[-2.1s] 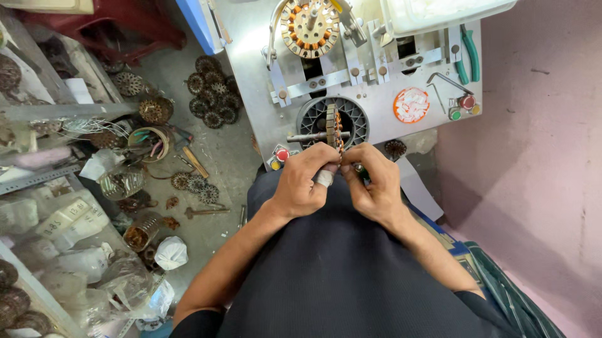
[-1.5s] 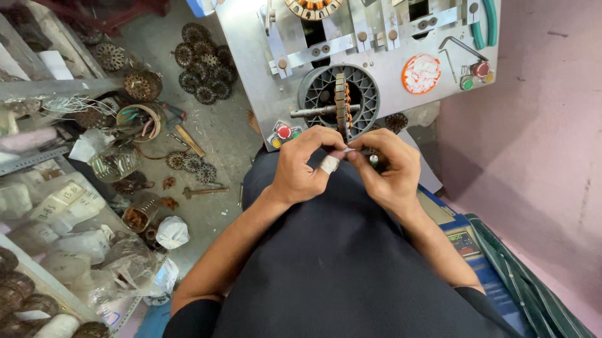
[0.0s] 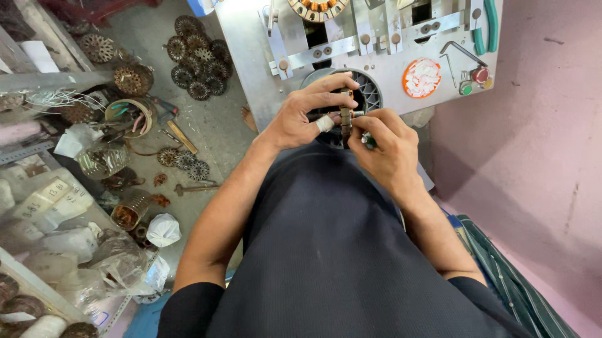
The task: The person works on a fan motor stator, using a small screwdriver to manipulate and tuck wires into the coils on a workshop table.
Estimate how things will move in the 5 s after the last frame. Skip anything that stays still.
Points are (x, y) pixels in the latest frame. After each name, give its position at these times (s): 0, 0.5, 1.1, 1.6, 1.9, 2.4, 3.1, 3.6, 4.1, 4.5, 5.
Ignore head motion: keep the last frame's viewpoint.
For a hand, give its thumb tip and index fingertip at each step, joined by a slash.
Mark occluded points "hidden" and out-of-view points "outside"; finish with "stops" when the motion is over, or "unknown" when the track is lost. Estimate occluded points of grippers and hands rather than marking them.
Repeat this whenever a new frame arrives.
copper-wound stator with long shaft: (346, 117) (347, 120) (348, 117) (345, 113) (347, 117) (364, 117) (364, 117) (364, 117) (364, 117) (364, 117) (351, 122)
small green screwdriver: (368, 140) (383, 109) (373, 112) (407, 111) (402, 133) (446, 118) (443, 104) (439, 105) (434, 113) (413, 127) (363, 159)
cream stator with orange coils: (318, 4) (318, 4) (318, 4) (318, 4) (318, 4) (318, 4) (343, 7) outside outside outside outside
left hand: (335, 121)/(353, 103) (334, 128)/(353, 100) (330, 123)/(344, 94) (349, 148)/(351, 74) (343, 136)/(354, 83) (345, 61)/(335, 36) (353, 57)/(344, 18) (356, 36)/outside (352, 28)/(345, 1) (345, 97)/(355, 71) (337, 126)/(360, 105)
right hand: (354, 126)/(355, 119) (357, 126)/(358, 116) (353, 124)/(357, 113) (408, 108)/(430, 97) (382, 130)/(429, 121) (426, 117)/(474, 109) (424, 107)/(472, 84) (423, 108)/(468, 86) (418, 116)/(464, 94) (397, 130)/(442, 113) (356, 161)/(363, 165)

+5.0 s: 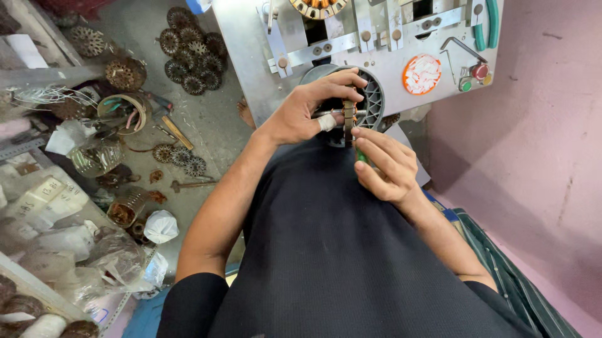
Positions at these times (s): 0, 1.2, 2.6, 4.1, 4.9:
copper-wound stator with long shaft: (349, 117) (348, 118) (350, 96) stops
small green screwdriver: (361, 155) (387, 117) (450, 76) (473, 142) (406, 139)
left hand: (334, 122)/(357, 99) (337, 116)/(359, 97) (350, 136)/(354, 131) (437, 138)/(447, 133) (369, 133)/(374, 127)
right hand: (353, 157)/(361, 161) (377, 117)/(401, 104) (437, 73)/(440, 67) (445, 135)/(458, 128) (379, 133)/(385, 125)

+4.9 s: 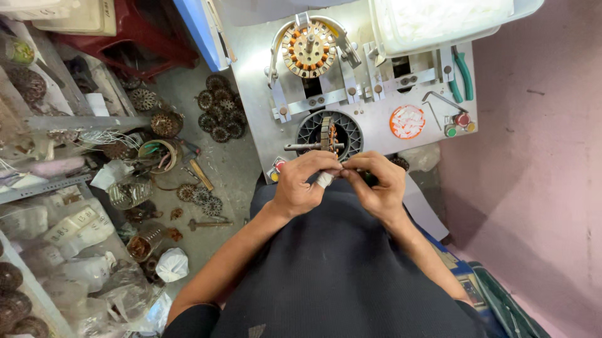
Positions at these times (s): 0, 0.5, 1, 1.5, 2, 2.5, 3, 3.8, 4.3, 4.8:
copper-wound stator with long shaft: (328, 139) (324, 151) (328, 159) (328, 159) (330, 161) (333, 160) (339, 162) (330, 147) (330, 153) (331, 158)
small green screwdriver: (368, 176) (350, 167) (346, 165) (347, 159) (347, 153) (351, 138) (351, 138) (381, 144) (355, 165) (353, 158)
small white insulation piece: (341, 165) (327, 148) (326, 146) (323, 144) hidden hidden hidden hidden hidden hidden
left hand: (333, 170)/(335, 163) (305, 152)/(327, 124) (313, 153)/(323, 133) (308, 149)/(322, 132) (308, 151)/(320, 135) (305, 152)/(318, 130) (307, 155)/(320, 131) (316, 170)/(321, 113) (328, 177)/(329, 121) (318, 158)/(331, 137)
right hand: (345, 170)/(348, 164) (330, 154)/(334, 147) (328, 151)/(333, 145) (326, 152)/(326, 145) (327, 153)/(328, 148) (331, 154)/(332, 147) (332, 156)/(337, 146) (391, 141)/(401, 135) (344, 162)/(370, 164) (343, 158)/(367, 161)

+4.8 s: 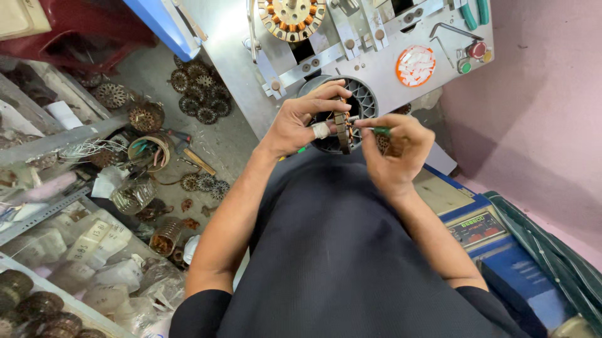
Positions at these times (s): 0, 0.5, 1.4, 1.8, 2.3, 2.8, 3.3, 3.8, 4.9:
copper-wound stator with long shaft: (342, 126) (340, 128) (346, 121) (346, 116) (348, 117) (352, 114) (348, 110) (348, 110) (328, 123)
small green screwdriver: (376, 130) (361, 118) (372, 90) (381, 104) hidden hidden hidden (386, 150) (361, 140)
small white insulation piece: hidden hidden hidden hidden hidden hidden (397, 135) hidden (331, 123)
left hand: (334, 133)/(346, 108) (332, 131)/(345, 106) (336, 121)/(341, 86) (338, 118)/(343, 82) (374, 147)/(363, 83) (376, 145)/(362, 119) (398, 141)/(392, 130) (359, 162)/(362, 156) (315, 133)/(327, 99)
right hand: (364, 131)/(395, 132) (354, 120)/(369, 113) (364, 105)/(374, 82) (372, 108)/(392, 93) (414, 57)/(412, 50) (406, 52)/(408, 46) (405, 130)/(406, 125) (373, 153)/(372, 148) (338, 127)/(340, 120)

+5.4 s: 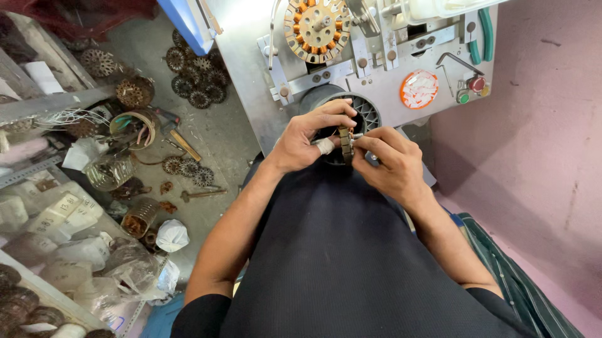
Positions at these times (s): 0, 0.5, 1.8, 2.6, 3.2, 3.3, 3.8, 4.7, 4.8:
small green screwdriver: (373, 157) (383, 139) (402, 120) (394, 167) (375, 163) (371, 166) (386, 145) (456, 121) (477, 98)
left hand: (336, 144)/(352, 125) (334, 146)/(350, 126) (361, 179)/(359, 106) (341, 151)/(365, 115) (338, 148)/(354, 129) (337, 148)/(353, 129) (333, 141)/(351, 122) (341, 135)/(358, 116) (340, 137)/(358, 113)
right hand: (358, 147)/(357, 141) (358, 149)/(358, 139) (389, 125)/(400, 98) (376, 162)/(413, 155) (365, 156)/(389, 170) (361, 155)/(377, 172) (371, 143)/(399, 134) (437, 117)/(461, 114) (478, 87)/(475, 79)

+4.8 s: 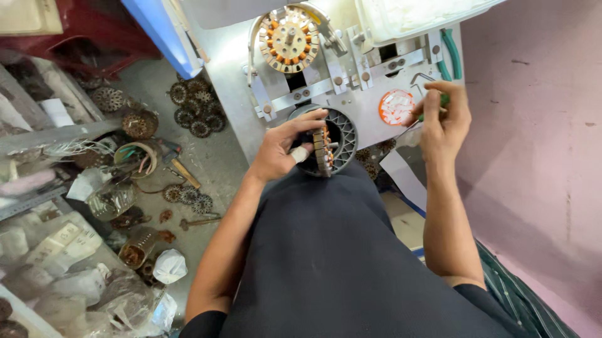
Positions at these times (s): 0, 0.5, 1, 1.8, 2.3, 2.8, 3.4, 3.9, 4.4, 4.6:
copper-wound stator with long shaft: (323, 148) (329, 144) (331, 141) (320, 137) (320, 137) (320, 137) (309, 152) (309, 154) stops
small green screwdriver: (433, 108) (419, 93) (412, 109) (393, 154) (359, 167) (353, 189) (338, 171) (323, 171) (330, 154) (340, 143)
small white insulation piece: hidden hidden hidden (360, 145) (339, 160) (317, 174) (312, 153) (307, 154) hidden hidden
left hand: (310, 148)/(323, 124) (306, 145)/(307, 132) (317, 144)/(317, 133) (357, 155)/(357, 137) (321, 173)/(329, 164) (308, 178)/(307, 171) (289, 159)/(301, 124) (292, 157)/(303, 134) (292, 153)/(302, 137) (293, 159)/(301, 136)
right hand: (431, 98)/(428, 92) (413, 94)/(415, 90) (412, 91)/(415, 86) (367, 146)/(373, 140) (342, 165)/(341, 160) (325, 179)/(326, 170) (318, 157)/(319, 151) (311, 159)/(310, 154) (312, 159)/(313, 150) (313, 156)/(312, 149)

